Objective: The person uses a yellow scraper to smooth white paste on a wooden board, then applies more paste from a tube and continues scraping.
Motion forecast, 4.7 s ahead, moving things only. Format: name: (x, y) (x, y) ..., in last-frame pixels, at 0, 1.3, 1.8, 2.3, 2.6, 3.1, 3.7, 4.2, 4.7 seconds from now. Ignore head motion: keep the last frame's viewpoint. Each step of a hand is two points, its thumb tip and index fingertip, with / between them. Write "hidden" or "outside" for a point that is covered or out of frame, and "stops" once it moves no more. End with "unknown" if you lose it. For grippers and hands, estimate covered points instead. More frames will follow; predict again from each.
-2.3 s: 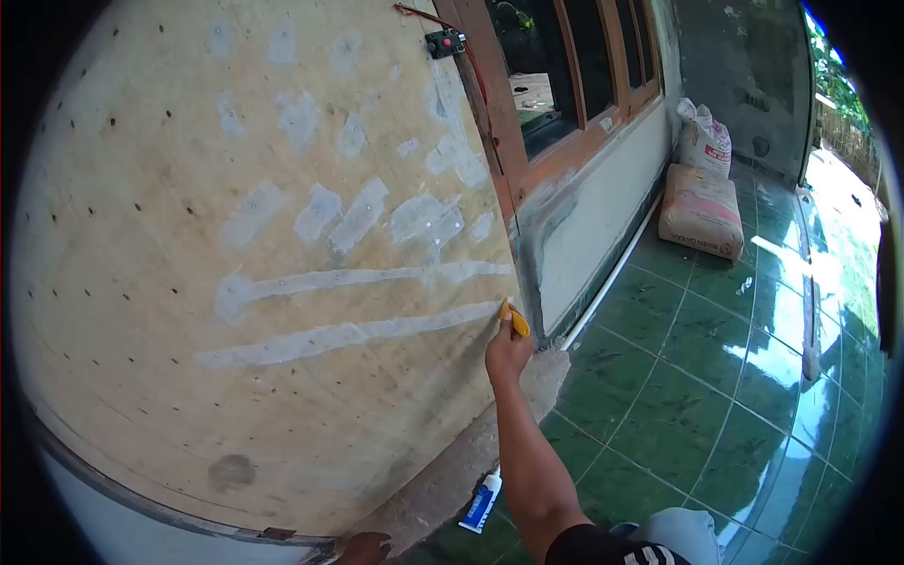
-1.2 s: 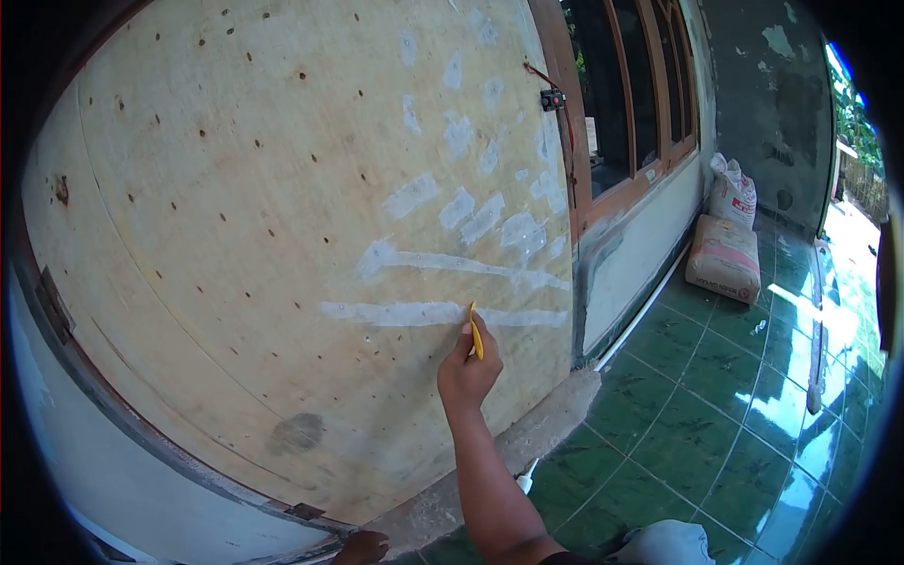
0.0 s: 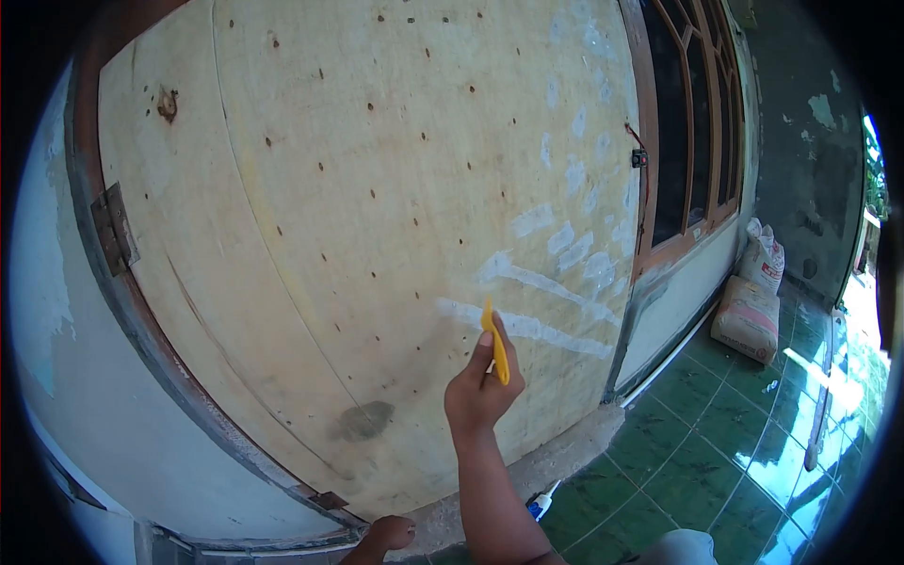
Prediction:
yellow plastic scraper: (496, 343) (487, 318) (481, 363) (486, 350) (526, 410) (620, 360) (614, 354) (482, 350) (499, 343)
left hand: (413, 533)/(413, 525) (417, 531)/(415, 527) (416, 531)/(414, 529) (417, 532)/(415, 529) (424, 530)/(420, 526) (430, 541)/(425, 534) (548, 519)/(547, 508) (464, 528)/(472, 518) (476, 514)/(479, 503)
right hand: (487, 335)/(494, 315) (487, 315)/(465, 285) (487, 361)/(475, 338) (492, 350)/(480, 325) (526, 410)/(523, 390) (620, 355)/(615, 357) (607, 350)/(608, 345) (470, 346)/(475, 329) (488, 338)/(491, 320)

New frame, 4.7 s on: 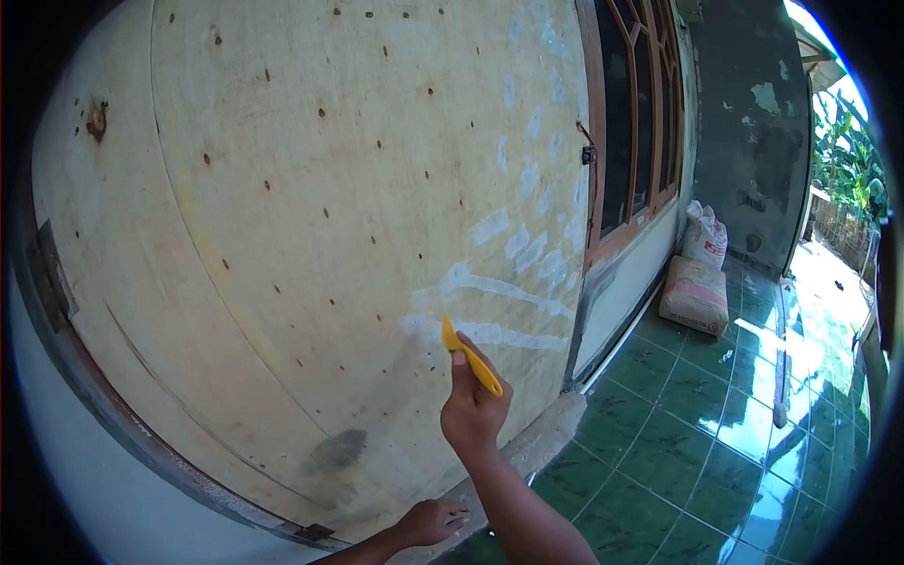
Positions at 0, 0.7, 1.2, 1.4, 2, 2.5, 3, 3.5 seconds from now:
yellow plastic scraper: (470, 357) (388, 422) (467, 409) (501, 338) (423, 361) (401, 393) hidden hidden
left hand: (466, 522)/(466, 511) (473, 533)/(471, 520) (461, 556)/(462, 543) (448, 553)/(449, 540) (435, 545)/(437, 532) (435, 548)/(436, 536) unknown
right hand: (458, 354)/(458, 335) (399, 429)/(379, 406) (469, 404)/(451, 390) (480, 341)/(485, 321) (418, 358)/(428, 346) (409, 383)/(408, 366) unknown

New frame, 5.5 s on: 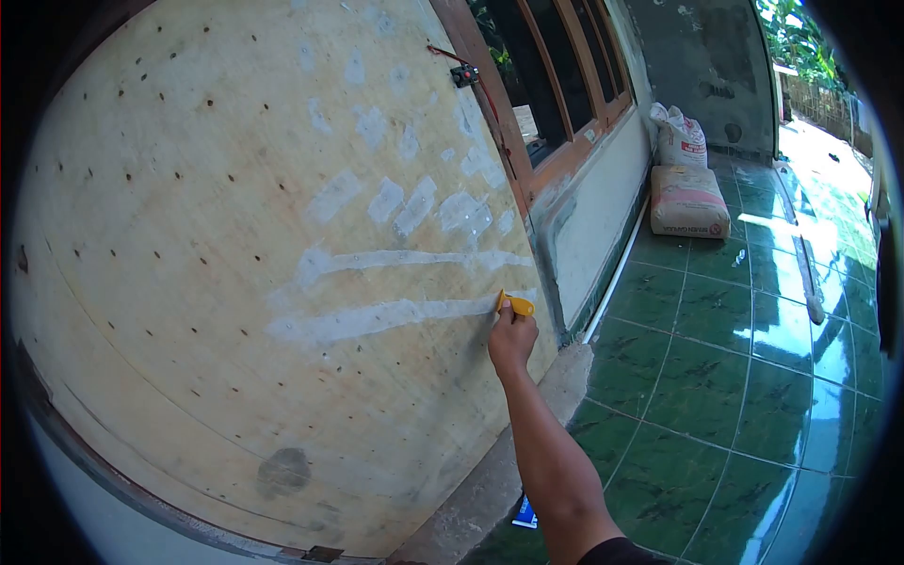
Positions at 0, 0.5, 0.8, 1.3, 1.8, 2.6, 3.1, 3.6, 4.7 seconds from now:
yellow plastic scraper: (514, 304) (267, 364) (310, 498) (585, 440) (559, 492) stops
white and blue paste tube: (527, 513) (527, 513) (527, 513) (534, 492) (529, 485) (391, 480) (377, 444) (386, 430) (401, 427)
left hand: outside outside outside/(459, 564) (529, 503)/(514, 490) (537, 499)/(521, 495) (380, 471)/(400, 466) (352, 430)/(385, 431) (361, 422)/(393, 412) (372, 406)/(397, 409)
right hand: (502, 300)/(496, 307) (245, 380)/(248, 360) (326, 500)/(293, 480) (577, 446)/(583, 444) (564, 469)/(578, 460) (372, 467)/(382, 465) (354, 416)/(367, 421) (359, 416)/(386, 409) (388, 415)/(404, 420)

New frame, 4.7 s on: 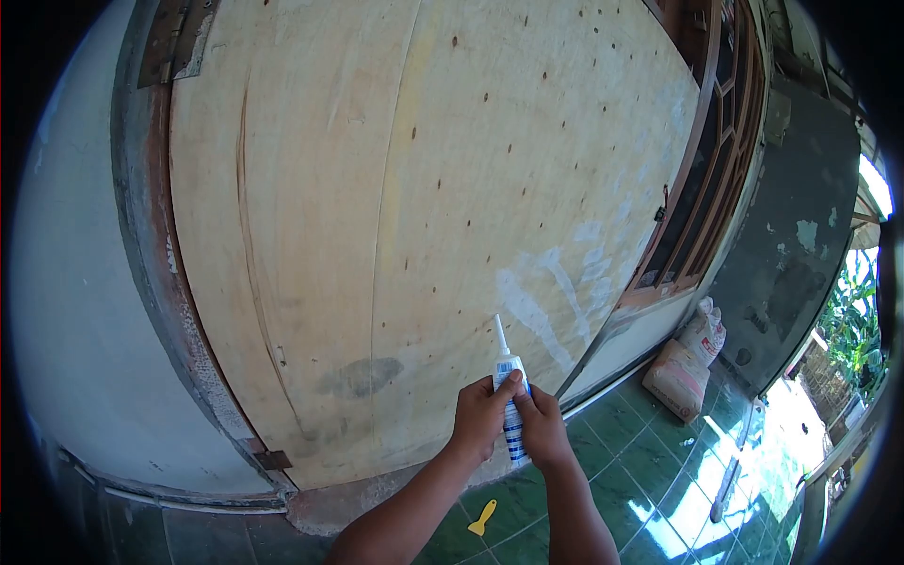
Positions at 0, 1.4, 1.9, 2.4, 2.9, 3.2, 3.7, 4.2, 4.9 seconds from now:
white and blue paste tube: (513, 400) (519, 414) (540, 403) (541, 396) (538, 401) (535, 400) (477, 374) (534, 410) (541, 403)
left hand: (515, 374)/(521, 386) (510, 379)/(527, 383) (518, 374)/(537, 378) (519, 367)/(539, 370) (521, 370)/(543, 380) (516, 368)/(539, 378) (464, 380)/(489, 385) (513, 379)/(540, 381) (529, 369)/(546, 381)
right hand: (518, 386)/(506, 395) (523, 394)/(522, 403) (537, 379)/(553, 395) (538, 373)/(554, 388) (540, 379)/(547, 395) (537, 375)/(545, 394) (469, 404)/(491, 406) (528, 397)/(542, 406) (540, 384)/(544, 398)

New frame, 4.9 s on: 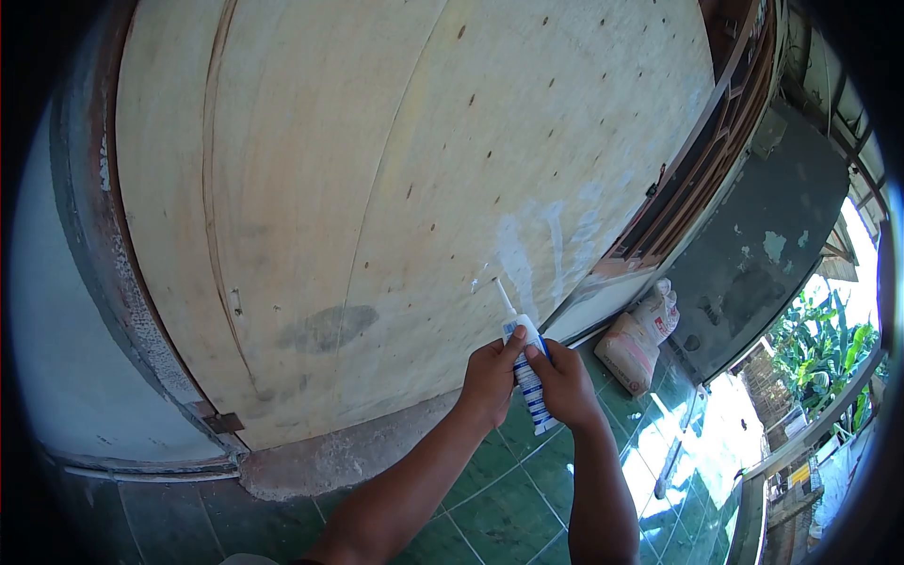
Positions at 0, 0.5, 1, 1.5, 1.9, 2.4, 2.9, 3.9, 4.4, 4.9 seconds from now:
yellow plastic scraper: (440, 483) (440, 483) (440, 483) (440, 483) (440, 483) (440, 483) (440, 483) (440, 483) (439, 467) (482, 399)
white and blue paste tube: (528, 367) (530, 367) (528, 366) (510, 387) (507, 385) (508, 390) (477, 433) (431, 461) (430, 468) (432, 425)
left hand: (518, 329)/(532, 343) (521, 327)/(534, 347) (516, 326)/(531, 342) (497, 346)/(512, 362) (498, 342)/(509, 364) (492, 348)/(506, 365) (471, 398)/(481, 403) (429, 434)/(427, 433) (436, 445)/(432, 444) (445, 434)/(426, 405)
right hand: (530, 346)/(529, 361) (532, 345)/(531, 363) (530, 344)/(531, 361) (514, 366)/(515, 376) (511, 362)/(511, 377) (509, 365)/(511, 384) (484, 400)/(464, 413) (460, 438)/(463, 442) (444, 473)/(449, 469) (483, 395)/(479, 396)

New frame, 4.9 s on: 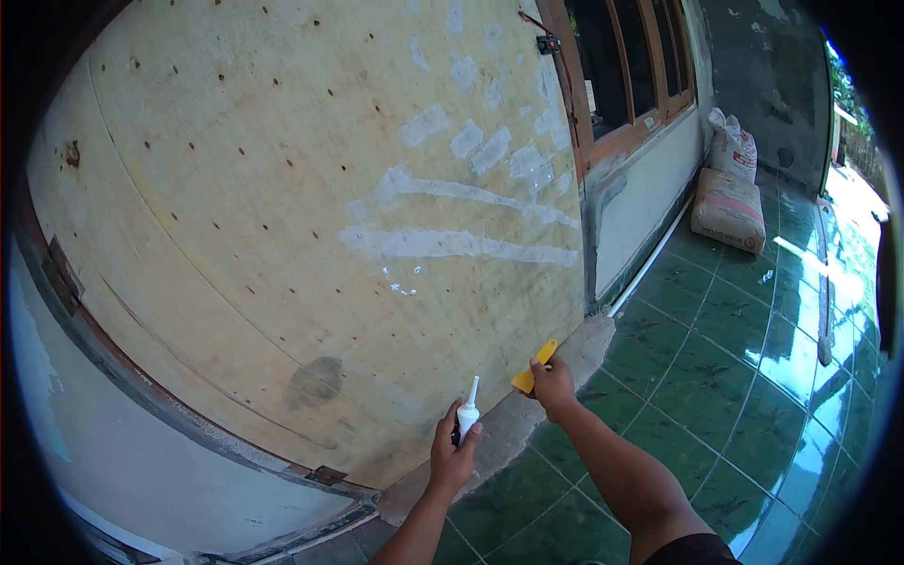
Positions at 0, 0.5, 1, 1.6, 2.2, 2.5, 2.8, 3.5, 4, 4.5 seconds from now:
yellow plastic scraper: (535, 367) (511, 354) (499, 353) (505, 360) (497, 360) (470, 304) (444, 290) (428, 319) (410, 319) (395, 328)
white and blue paste tube: (466, 420) (462, 417) (469, 450) (458, 414) (446, 418) (440, 416) (436, 417) (424, 419) stops
left hand: (477, 425)/(458, 402) (478, 425)/(452, 397) (460, 421)/(484, 420) (479, 424)/(448, 392) (465, 423)/(432, 392) (465, 425)/(426, 396) (460, 427)/(422, 398) (446, 429)/(415, 402) stops
right hand: (531, 363)/(535, 363) (508, 348)/(510, 347) (498, 347)/(495, 349) (495, 358)/(503, 352) (494, 350)/(492, 350) (459, 296)/(455, 290) (432, 289)/(436, 274) (422, 312)/(425, 297) (404, 315)/(405, 293) (391, 322)/(389, 299)

